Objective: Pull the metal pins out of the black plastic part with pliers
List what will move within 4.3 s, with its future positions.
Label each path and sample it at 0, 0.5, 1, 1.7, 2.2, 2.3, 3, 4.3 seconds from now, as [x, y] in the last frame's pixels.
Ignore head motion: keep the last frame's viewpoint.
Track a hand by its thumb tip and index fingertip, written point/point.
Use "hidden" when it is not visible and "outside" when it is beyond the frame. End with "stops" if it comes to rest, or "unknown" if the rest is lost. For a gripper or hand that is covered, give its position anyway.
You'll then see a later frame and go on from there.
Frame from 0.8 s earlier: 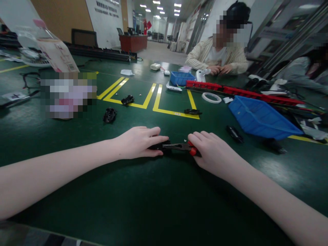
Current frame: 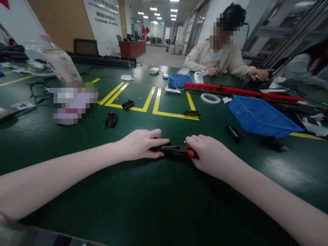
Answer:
red and black needle-nose pliers: [188, 150] [190, 150] [188, 150] [188, 151] [189, 150] [191, 150] [199, 141] [198, 151]
left hand: [162, 154]/[168, 141] [162, 154]/[169, 141] [163, 154]/[170, 141] [162, 154]/[171, 142] [162, 153]/[168, 145] [162, 152]/[168, 145] [160, 162]/[165, 145] [160, 165]/[168, 138]
right hand: [193, 155]/[187, 148] [196, 155]/[189, 148] [195, 157]/[188, 149] [194, 156]/[188, 149] [193, 154]/[189, 149] [194, 154]/[190, 149] [197, 147]/[200, 130] [202, 160]/[202, 140]

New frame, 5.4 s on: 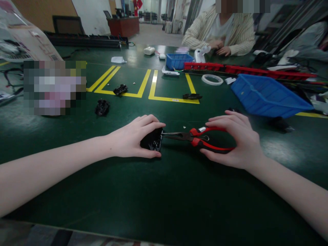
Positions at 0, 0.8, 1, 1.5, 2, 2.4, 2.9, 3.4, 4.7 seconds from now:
red and black needle-nose pliers: [195, 138] [192, 139] [192, 140] [185, 143] [190, 140] [192, 141] [194, 140] [191, 142] [192, 142]
left hand: [160, 155]/[166, 126] [160, 155]/[166, 126] [160, 155]/[167, 126] [161, 155]/[167, 127] [161, 158]/[168, 125] [162, 138]/[164, 139] [159, 141]/[163, 134] [156, 157]/[167, 129] [157, 157]/[165, 131]
right hand: [201, 147]/[203, 126] [196, 149]/[196, 131] [197, 150]/[197, 132] [188, 152]/[185, 133] [194, 151]/[191, 134] [195, 152]/[191, 134] [198, 150]/[193, 134] [196, 152]/[192, 136] [197, 153]/[192, 137]

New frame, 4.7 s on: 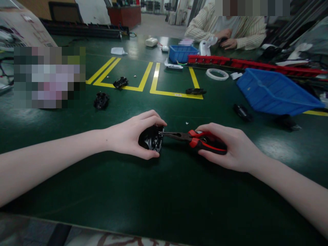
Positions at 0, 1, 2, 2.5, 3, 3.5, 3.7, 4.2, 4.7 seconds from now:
red and black needle-nose pliers: [194, 139] [198, 138] [198, 138] [198, 138] [198, 138] [196, 139] [194, 139] [199, 129] [209, 125]
black plastic part with metal pins: [152, 139] [152, 138] [151, 139] [151, 138] [152, 138] [151, 139] [152, 137] [152, 136] [149, 130]
left hand: [157, 153]/[166, 126] [156, 151]/[168, 123] [155, 151]/[168, 123] [156, 150]/[169, 122] [156, 150]/[159, 136] [155, 150]/[159, 139] [156, 149]/[158, 137] [154, 150]/[168, 122] [146, 141]/[163, 111]
right hand: [199, 150]/[195, 133] [202, 149]/[198, 132] [203, 150]/[199, 132] [203, 150]/[198, 131] [203, 149]/[199, 132] [202, 151]/[196, 133] [201, 151]/[196, 134] [206, 139]/[200, 118] [170, 138]/[162, 136]

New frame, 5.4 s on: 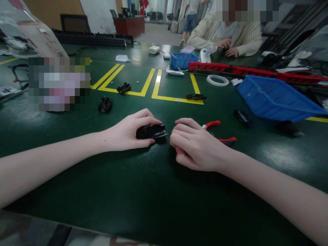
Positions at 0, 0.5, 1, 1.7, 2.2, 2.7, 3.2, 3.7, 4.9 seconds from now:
red and black needle-nose pliers: [210, 129] [210, 129] [210, 129] [210, 129] [210, 129] [210, 129] [201, 136] [201, 133] [209, 125]
black plastic part with metal pins: [152, 132] [153, 143] [154, 137] [163, 148] [162, 148] [161, 143] [153, 130] [161, 134] [159, 137]
left hand: [154, 141]/[162, 125] [156, 151]/[163, 138] [163, 152]/[168, 131] [169, 170]/[179, 133] [170, 167]/[185, 137] [168, 153]/[176, 137] [159, 136]/[159, 127] [160, 137]/[158, 130] unknown
right hand: [173, 145]/[175, 152] [169, 140]/[166, 143] [175, 141]/[167, 145] [180, 143]/[176, 133] [177, 150]/[176, 136] [171, 146]/[174, 140] [189, 145]/[189, 128] [203, 140]/[201, 122] [210, 133]/[210, 117]

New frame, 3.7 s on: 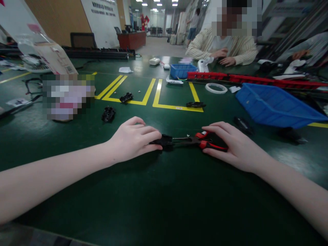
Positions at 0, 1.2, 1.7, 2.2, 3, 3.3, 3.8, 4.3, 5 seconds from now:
red and black needle-nose pliers: [201, 141] [209, 133] [210, 131] [201, 148] [199, 148] [194, 154] [192, 154] [194, 153] [188, 156]
black plastic part with metal pins: [162, 142] [160, 145] [160, 145] [160, 145] [156, 148] [155, 149] [156, 152] stops
right hand: [204, 148]/[201, 129] [210, 141]/[210, 125] [210, 138]/[210, 119] [199, 155]/[196, 134] [195, 158]/[196, 141] [193, 164]/[189, 143] [194, 162]/[186, 143] [195, 161]/[187, 143] [189, 164]/[182, 148]

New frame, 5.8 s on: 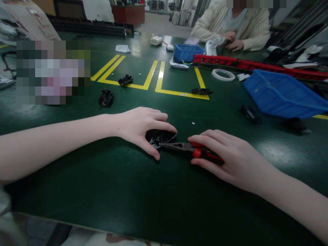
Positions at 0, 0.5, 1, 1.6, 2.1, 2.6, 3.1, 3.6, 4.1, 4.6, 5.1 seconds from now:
red and black needle-nose pliers: [195, 149] [200, 144] [195, 145] [195, 147] [199, 148] [196, 145] [198, 147] [197, 147] [196, 147] [200, 143] [197, 147]
left hand: [158, 160]/[175, 131] [158, 159]/[175, 131] [158, 159]/[175, 131] [161, 158]/[174, 129] [161, 160]/[182, 128] [163, 158]/[179, 126] [165, 159]/[178, 127] [166, 158]/[177, 128] [167, 157]/[178, 126] stops
right hand: [194, 157]/[188, 141] [199, 153]/[193, 135] [195, 153]/[189, 136] [194, 154]/[186, 135] [198, 153]/[190, 137] [197, 152]/[189, 136] [200, 154]/[191, 138] [197, 154]/[190, 138] [196, 152]/[191, 139] [201, 152]/[193, 133] [197, 154]/[190, 138]

